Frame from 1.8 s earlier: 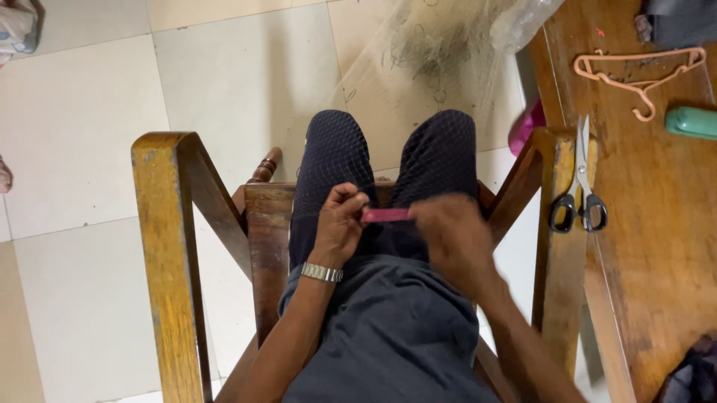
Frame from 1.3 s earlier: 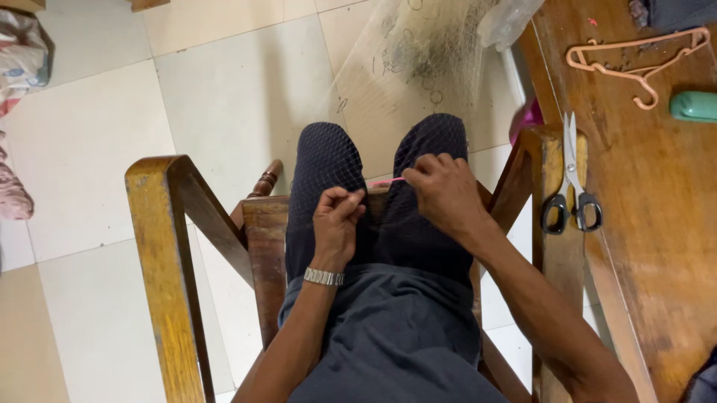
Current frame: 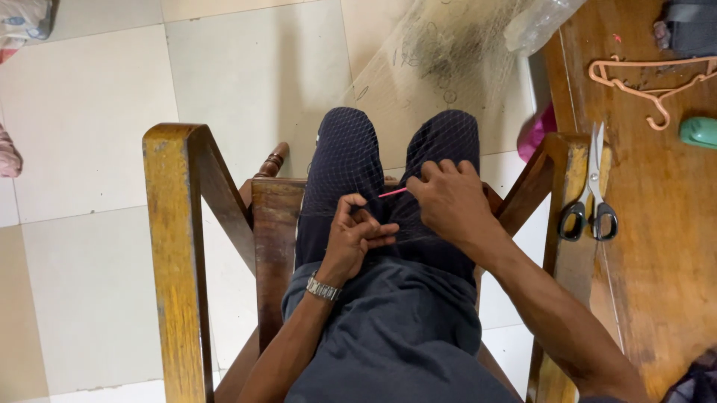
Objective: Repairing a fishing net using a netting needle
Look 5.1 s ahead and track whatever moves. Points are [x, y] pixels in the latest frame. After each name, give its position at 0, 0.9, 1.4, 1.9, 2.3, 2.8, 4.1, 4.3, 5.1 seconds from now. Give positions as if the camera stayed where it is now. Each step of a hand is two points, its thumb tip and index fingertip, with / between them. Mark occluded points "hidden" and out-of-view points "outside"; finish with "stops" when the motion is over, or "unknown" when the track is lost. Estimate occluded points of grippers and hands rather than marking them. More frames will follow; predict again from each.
pink netting needle: [399, 191] [369, 213] [358, 229] [331, 325] [344, 322] [339, 327] [363, 322] [361, 318] [416, 237]
left hand: [378, 227]/[362, 203] [375, 229]/[361, 207] [376, 228]/[363, 208] [377, 218]/[365, 213] [362, 180]/[380, 189] [358, 182]/[362, 180] [374, 204]/[358, 203] [371, 202]/[355, 203] [374, 194]/[360, 196]
right hand: [424, 190]/[418, 192] [376, 201]/[378, 199] [365, 227]/[363, 214] [347, 305]/[341, 310] [356, 309]/[355, 309] [354, 314]/[354, 317] [380, 320]/[390, 323] [379, 316]/[387, 321] [429, 246]/[433, 246]

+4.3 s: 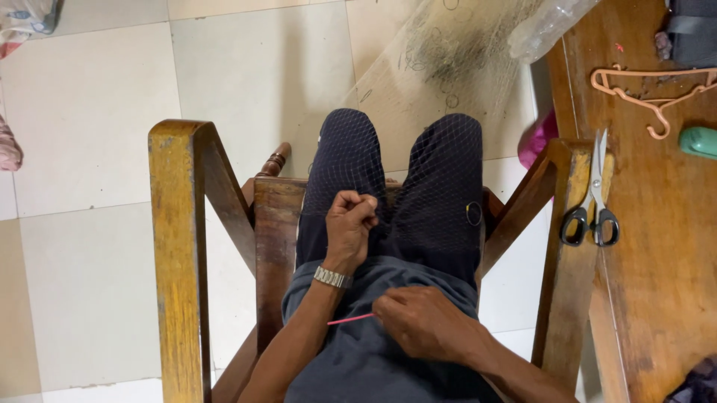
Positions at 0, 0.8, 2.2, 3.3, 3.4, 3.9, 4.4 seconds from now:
pink netting needle: [362, 317] [418, 238] [406, 266] [240, 313] [260, 296] [403, 217] [402, 213]
left hand: [374, 202]/[357, 203] [377, 194]/[362, 196] [378, 205]/[376, 199] [379, 203]/[378, 206] [378, 205]/[376, 209] [377, 207]/[378, 211] [378, 203]/[381, 206]
right hand: [380, 315]/[388, 320] [430, 247]/[435, 247] [421, 273]/[416, 274] [278, 299]/[266, 298] [307, 261]/[300, 262] [416, 224]/[412, 215] [412, 219]/[410, 212]

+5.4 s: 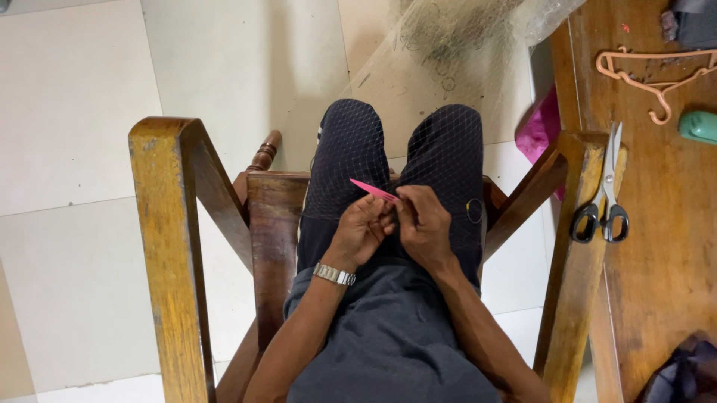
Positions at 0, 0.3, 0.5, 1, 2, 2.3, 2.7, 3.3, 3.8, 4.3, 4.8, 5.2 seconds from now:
pink netting needle: [383, 194] [391, 196] [381, 188] [373, 186] [405, 175] [386, 200] [396, 252] [357, 363] [340, 366] [302, 367] [214, 300] [223, 295]
left hand: [385, 200]/[385, 201] [383, 199]/[384, 201] [389, 202]/[389, 203] [389, 199]/[389, 198] [390, 201]/[387, 202] [389, 201]/[386, 203] [384, 201]/[384, 201] [378, 216]/[371, 217] [376, 216]/[371, 218] [371, 215]/[366, 214] [375, 218]/[364, 212] [376, 208]/[363, 209]
right hand: [399, 199]/[399, 192] [407, 201]/[407, 193] [396, 200]/[393, 185] [373, 190]/[375, 188] [405, 181]/[398, 181] [388, 201]/[374, 189] [360, 252]/[356, 243] [352, 369]/[332, 350] [336, 372]/[312, 355] [305, 372]/[294, 353] [227, 308]/[230, 297] [266, 269]/[239, 266]

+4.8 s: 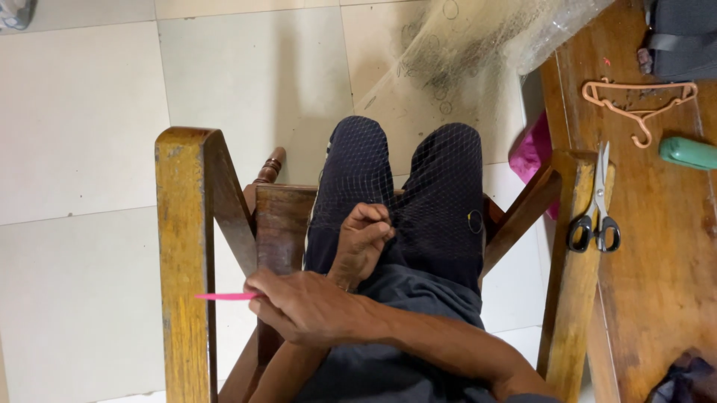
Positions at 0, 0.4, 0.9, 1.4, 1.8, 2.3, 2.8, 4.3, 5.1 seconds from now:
pink netting needle: [241, 297] [248, 293] [411, 203] [311, 162] [364, 170] [412, 205] [401, 208] [358, 200] [376, 344]
translucent fishing net: [419, 143] [414, 143] [412, 139] [421, 135] [402, 121] [411, 139] [413, 138] [410, 138] [418, 140]
right hand: [253, 304]/[255, 295] [288, 270]/[264, 265] [431, 199]/[426, 199] [342, 170]/[328, 174] [381, 157]/[372, 161] [428, 199]/[423, 200] [413, 203]/[408, 200] [356, 214]/[362, 189] [387, 340]/[371, 335]

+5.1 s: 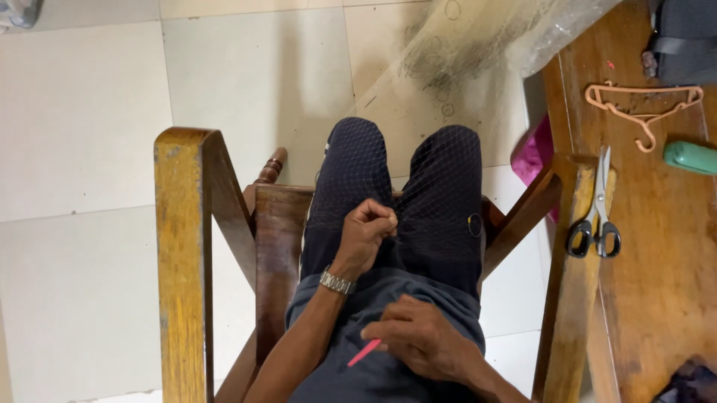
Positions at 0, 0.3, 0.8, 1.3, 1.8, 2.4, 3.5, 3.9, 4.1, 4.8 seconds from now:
pink netting needle: [370, 347] [417, 370] [397, 358] [363, 359] [361, 357] [355, 350] [322, 353] [314, 352] [327, 348] [291, 362]
translucent fishing net: [418, 143] [426, 144] [435, 149] [435, 150] [430, 151] [422, 150] [418, 149] [421, 148] [422, 148] [418, 144]
left hand: [395, 222]/[384, 219] [391, 226]/[384, 222] [414, 222]/[405, 208] [386, 218]/[398, 224] [398, 228]/[399, 231] [389, 224]/[388, 223] [398, 228]/[385, 219] [389, 224]/[376, 218] [392, 232]/[380, 224] [390, 226]/[376, 219]
right hand: [380, 343]/[365, 338] [422, 367]/[400, 353] [408, 349]/[392, 337] [373, 351]/[368, 344] [369, 350]/[365, 345] [367, 343]/[358, 336] [331, 347]/[323, 339] [333, 343]/[324, 341] [337, 349]/[330, 336] [315, 349]/[285, 352]

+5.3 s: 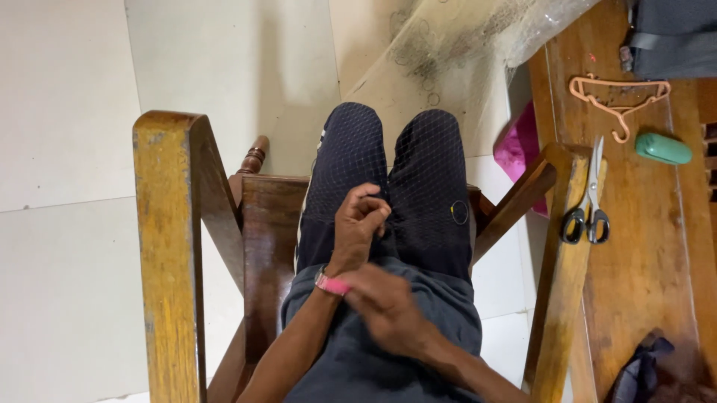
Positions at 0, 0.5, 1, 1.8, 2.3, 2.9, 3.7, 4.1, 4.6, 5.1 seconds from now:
pink netting needle: [337, 287] [402, 222] [397, 219] [343, 168] [241, 302] [203, 293] [205, 286] [208, 283] [216, 286] [212, 294]
left hand: [387, 211]/[378, 192] [378, 217]/[377, 214] [382, 219]/[378, 214] [377, 218]/[379, 215] [380, 218]/[371, 215] [379, 216]/[369, 210] [380, 222]/[375, 214] [384, 212]/[366, 208] [377, 210]/[358, 206] [390, 204]/[375, 200]
right hand: [350, 291]/[335, 278] [408, 242]/[401, 231] [405, 227]/[401, 217] [350, 186]/[347, 184] [267, 288]/[260, 295] [227, 284]/[218, 291] [227, 279]/[222, 286] [231, 276]/[220, 281] [236, 279]/[227, 284] [232, 283]/[221, 290]

